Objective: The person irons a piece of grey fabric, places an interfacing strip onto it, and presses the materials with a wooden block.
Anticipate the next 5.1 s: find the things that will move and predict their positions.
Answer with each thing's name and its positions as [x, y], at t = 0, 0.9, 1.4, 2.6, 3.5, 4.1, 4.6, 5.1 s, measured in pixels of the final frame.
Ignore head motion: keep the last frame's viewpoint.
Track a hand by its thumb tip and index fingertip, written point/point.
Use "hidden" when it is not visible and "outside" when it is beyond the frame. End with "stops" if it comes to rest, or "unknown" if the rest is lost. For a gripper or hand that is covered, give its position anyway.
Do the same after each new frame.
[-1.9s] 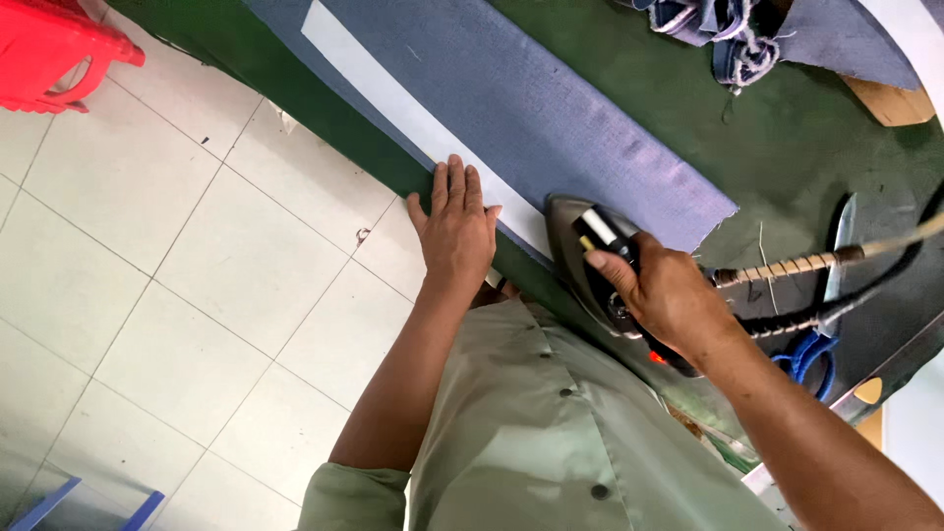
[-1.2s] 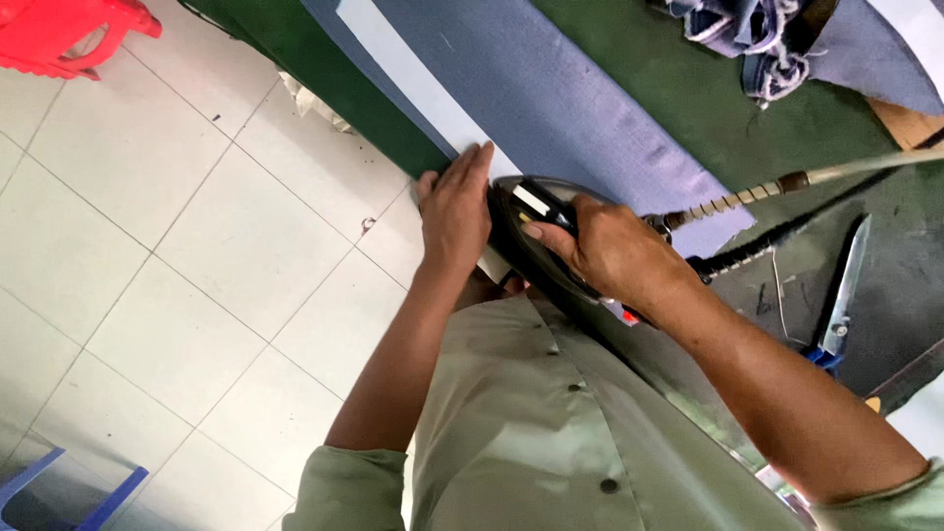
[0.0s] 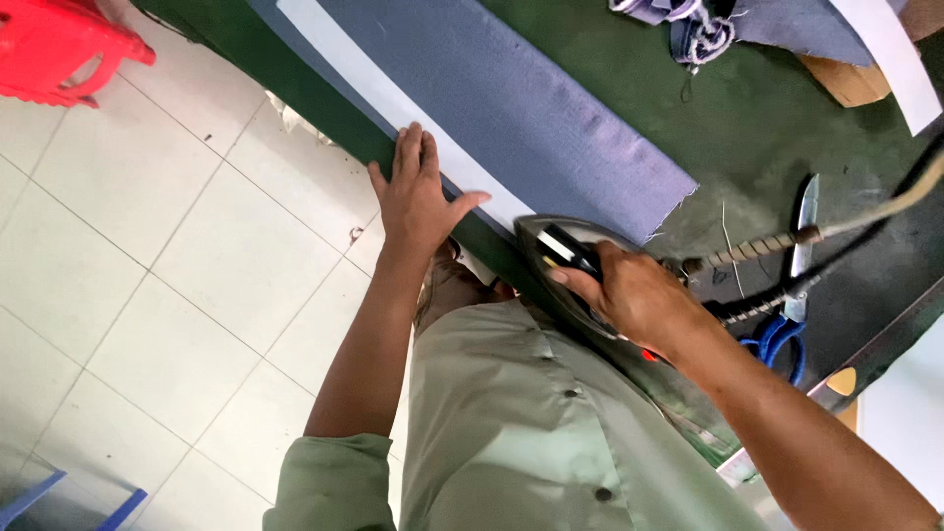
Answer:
steam iron with black handle: [602, 283] [597, 253] [596, 250] [615, 238] [578, 243] [585, 269] [619, 264] [621, 253]
wooden pressing block: [847, 80] [847, 80] [852, 69] [532, 89] [537, 86] [537, 86] [537, 86] [537, 43]
left hand: [487, 194]/[429, 139] [687, 105]/[679, 102] [802, 67]/[861, 38] [557, 143]/[619, 89] [468, 165]/[491, 154] [494, 183]/[523, 173] [524, 155]/[561, 136] [542, 91]/[591, 47]
right hand: [560, 268]/[598, 273] [538, 256]/[566, 246] [542, 252]/[569, 253] [536, 244]/[567, 231] [524, 249]/[549, 245] [538, 255]/[557, 258] [584, 237]/[600, 242] [567, 237]/[588, 238]

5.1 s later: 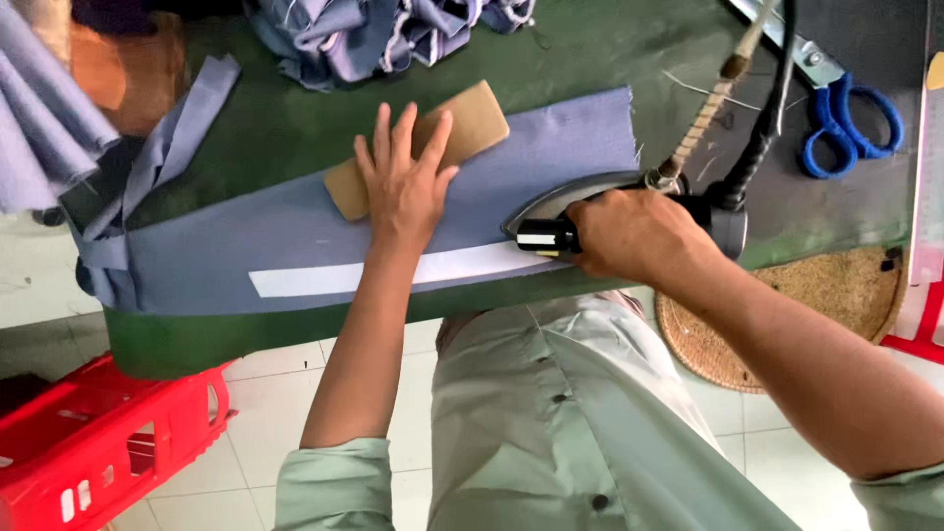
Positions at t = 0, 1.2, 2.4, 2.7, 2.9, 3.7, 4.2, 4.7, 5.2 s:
steam iron with black handle: [627, 221] [613, 247] [634, 236] [648, 220] [639, 213] [618, 214] [582, 237] [531, 254] [475, 265]
left hand: [454, 173]/[452, 120] [480, 259]/[487, 248] [475, 264]/[475, 244] [496, 276]/[483, 248] [497, 269]/[493, 258] [503, 259]/[500, 242] [445, 278]/[432, 250] [381, 282]/[358, 261] [377, 291]/[309, 281]
right hand: [577, 255]/[593, 233] [576, 288]/[590, 274] [603, 282]/[615, 264] [612, 252]/[625, 232] [595, 238]/[607, 221] [574, 229]/[594, 207] [541, 277]/[556, 254] [499, 300]/[507, 268] [442, 303]/[452, 275]

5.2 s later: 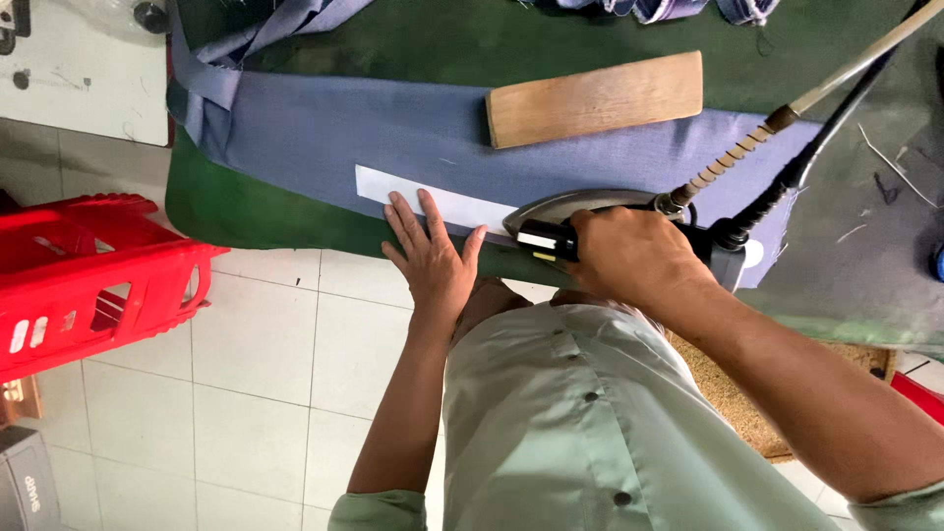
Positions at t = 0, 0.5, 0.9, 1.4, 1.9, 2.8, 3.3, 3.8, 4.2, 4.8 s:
steam iron with black handle: [624, 239] [602, 233] [601, 231] [594, 227] [596, 229] [596, 228] [591, 227] [593, 228] [593, 226] [641, 235]
left hand: [485, 230]/[422, 193] [445, 171]/[444, 163] [415, 148]/[413, 152] [460, 237]/[455, 237] [447, 246]/[441, 241] [457, 243]/[434, 218] [455, 258]/[424, 232] [471, 227]/[426, 194] [474, 227]/[427, 195] [539, 235]/[510, 190]
right hand: [576, 265]/[587, 240] [556, 251]/[567, 233] [554, 255]/[566, 235] [548, 251]/[561, 233] [550, 245]/[561, 232] [546, 253]/[563, 228] [542, 251]/[562, 228] [545, 251]/[560, 228] [552, 239]/[561, 236] [598, 243]/[611, 232]

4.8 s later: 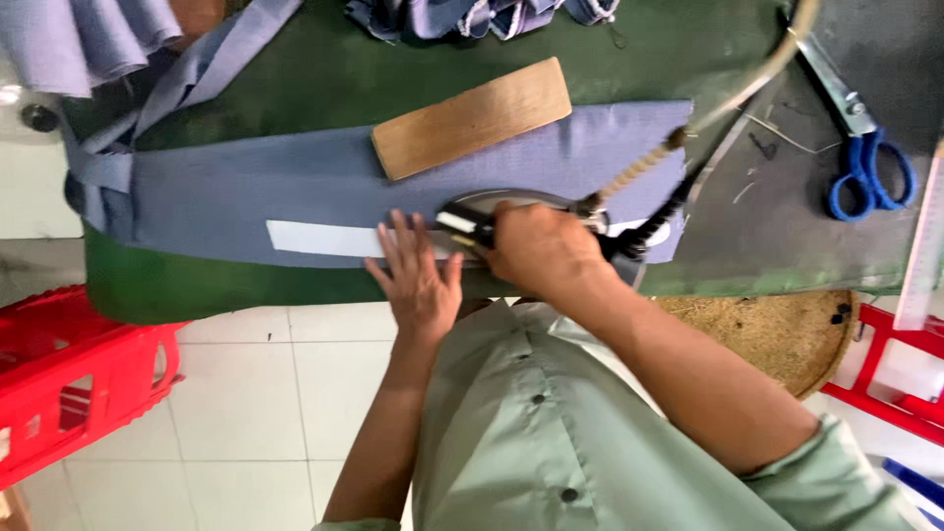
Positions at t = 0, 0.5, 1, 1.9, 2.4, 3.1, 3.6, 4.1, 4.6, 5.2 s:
steam iron with black handle: [538, 236] [615, 212] [583, 239] [419, 240] [414, 259] [431, 251] [433, 250] [436, 244] [436, 246] [476, 258]
left hand: [456, 252]/[416, 215] [468, 257]/[421, 218] [458, 257]/[415, 223] [351, 272]/[313, 256] [366, 282]/[346, 269] [563, 247]/[559, 252] [525, 328]/[493, 333] [561, 249]/[560, 257] [538, 325]/[532, 323] [443, 318]/[445, 319]
right hand: [500, 252]/[513, 238] [572, 218]/[592, 194] [543, 277]/[551, 250] [374, 279]/[395, 246] [362, 283]/[393, 247] [362, 280]/[392, 235] [366, 280]/[393, 237] [370, 274]/[394, 230] [370, 276]/[398, 235] [416, 280]/[441, 237]

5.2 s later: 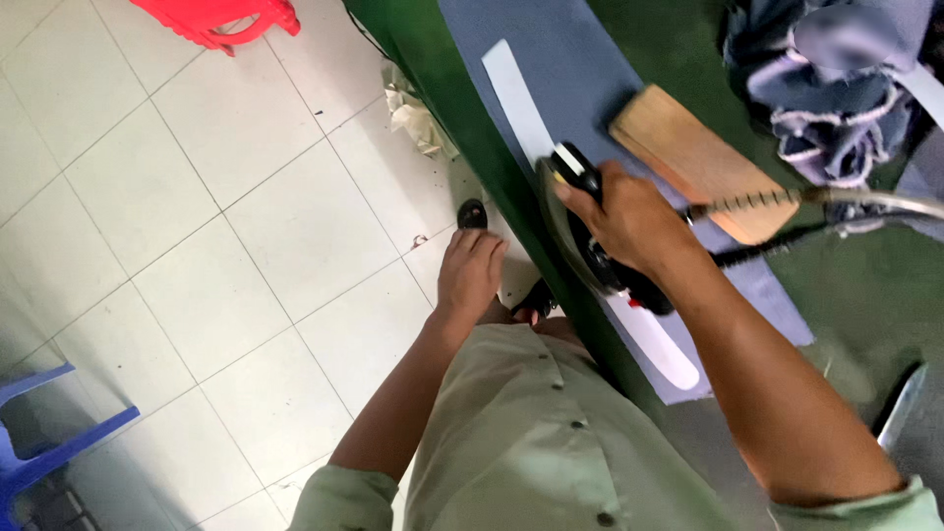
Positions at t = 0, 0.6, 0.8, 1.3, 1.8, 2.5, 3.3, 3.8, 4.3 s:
steam iron with black handle: [608, 232] [569, 172] [559, 148] [542, 114] [538, 91] [528, 70] stops
left hand: [508, 241]/[501, 245] [498, 131]/[486, 97] [496, 131]/[486, 98] [482, 133]/[482, 95] [476, 136]/[483, 98] [474, 135]/[483, 99] [530, 116]/[519, 86] [530, 118]/[522, 83] [477, 129]/[472, 95]
right hand: [565, 191]/[601, 193] [527, 121]/[570, 142] [519, 95]/[562, 115] [503, 53]/[548, 76] [490, 33]/[541, 52] [480, 7]/[527, 35] stops

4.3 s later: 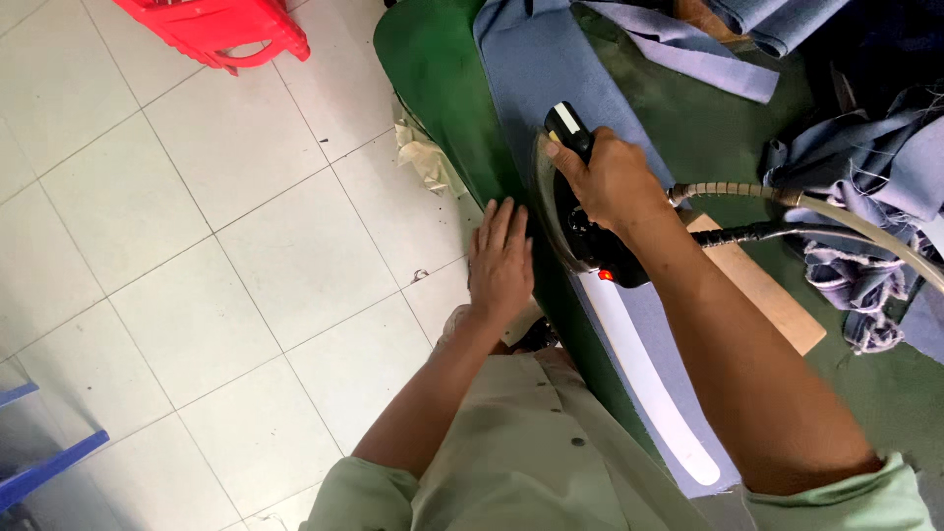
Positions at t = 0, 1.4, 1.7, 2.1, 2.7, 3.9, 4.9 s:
left hand: [527, 238]/[524, 206] [476, 215]/[477, 204] [495, 229]/[492, 225] [477, 214]/[477, 204] [521, 240]/[508, 201] [500, 172]/[507, 136] [499, 170]/[507, 133]

